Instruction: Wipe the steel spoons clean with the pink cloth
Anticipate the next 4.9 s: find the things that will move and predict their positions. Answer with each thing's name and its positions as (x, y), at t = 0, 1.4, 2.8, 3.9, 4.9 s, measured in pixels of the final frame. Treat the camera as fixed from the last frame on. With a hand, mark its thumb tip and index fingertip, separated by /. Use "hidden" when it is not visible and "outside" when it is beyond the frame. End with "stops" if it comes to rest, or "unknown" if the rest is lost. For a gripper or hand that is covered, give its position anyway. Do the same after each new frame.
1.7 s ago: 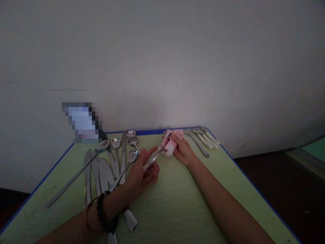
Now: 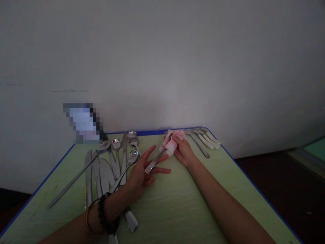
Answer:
left hand: (151, 150)/(156, 145) (141, 148)/(149, 138) (156, 158)/(158, 143) (164, 167)/(165, 150) (164, 166)/(165, 150)
right hand: (173, 133)/(170, 131) (173, 132)/(171, 131) (172, 132)/(170, 131) (178, 128)/(168, 132) (178, 128)/(173, 125)

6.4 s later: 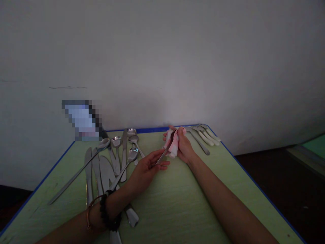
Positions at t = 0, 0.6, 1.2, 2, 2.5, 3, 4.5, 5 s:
left hand: (166, 164)/(167, 150) (165, 161)/(165, 149) (164, 160)/(165, 150) (164, 157)/(167, 164) (165, 168)/(165, 177) (167, 165)/(166, 177) (162, 159)/(159, 180) (163, 159)/(161, 179)
right hand: (179, 125)/(169, 126) (174, 127)/(169, 127) (169, 133)/(167, 131) (175, 128)/(171, 129) (175, 128)/(171, 129) (171, 130)/(168, 132) (183, 126)/(174, 127) (174, 132)/(167, 129)

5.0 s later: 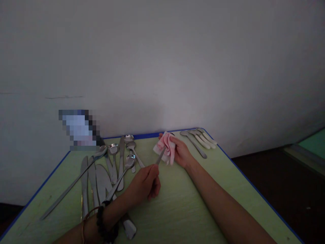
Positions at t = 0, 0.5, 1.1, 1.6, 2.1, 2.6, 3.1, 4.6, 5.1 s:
left hand: (159, 165)/(158, 186) (161, 166)/(158, 191) (161, 168)/(158, 193) (160, 166)/(156, 191) (161, 170)/(154, 197) (159, 166)/(155, 193) stops
right hand: (169, 137)/(163, 135) (170, 137)/(162, 138) (169, 135)/(168, 133) (163, 137)/(162, 137) (167, 133)/(165, 135) (163, 135)/(160, 137) (180, 131)/(173, 131) (177, 128)/(170, 138) (168, 131)/(161, 135)

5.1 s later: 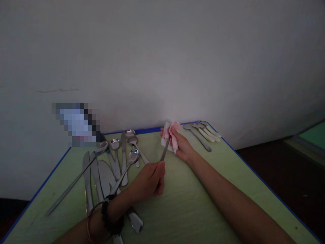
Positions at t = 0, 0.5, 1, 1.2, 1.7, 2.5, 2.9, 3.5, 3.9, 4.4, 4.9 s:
left hand: (166, 161)/(162, 188) (166, 160)/(163, 185) (166, 160)/(162, 188) (166, 161)/(162, 188) (167, 164)/(161, 195) (167, 163)/(162, 191) (164, 160)/(163, 173) (164, 160)/(162, 182) (165, 165)/(162, 190) stops
right hand: (172, 124)/(165, 128) (176, 123)/(170, 131) (169, 127)/(165, 129) (170, 126)/(167, 129) (169, 128)/(166, 129) (171, 127)/(170, 126) (175, 123)/(171, 126) (173, 124)/(170, 127) (171, 126)/(168, 129) (166, 131)/(163, 137) (176, 124)/(171, 129)

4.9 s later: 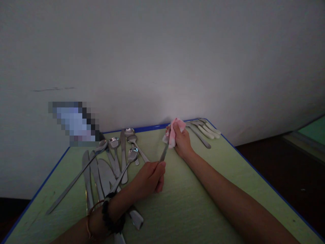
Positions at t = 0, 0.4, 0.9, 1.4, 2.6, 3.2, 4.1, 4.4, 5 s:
steel spoon: (165, 150) (163, 143) (164, 143) (167, 148) (167, 143) stops
pink cloth: (174, 132) (171, 134) (174, 129) (173, 131) (173, 134) (174, 134) (174, 134) (173, 135) (170, 138)
left hand: (165, 162)/(161, 188) (159, 154)/(160, 168) (160, 154)/(159, 168) (164, 161)/(160, 179) (164, 159)/(166, 170) (162, 156)/(161, 170) (161, 155)/(162, 168) (163, 157)/(165, 165) (164, 161)/(163, 169)
right hand: (175, 122)/(170, 127) (169, 125)/(164, 130) (182, 119)/(171, 122) (173, 120)/(168, 126) (170, 123)/(167, 128) (171, 123)/(167, 129) (171, 122)/(166, 128) (171, 123)/(166, 127) (165, 126)/(161, 134)

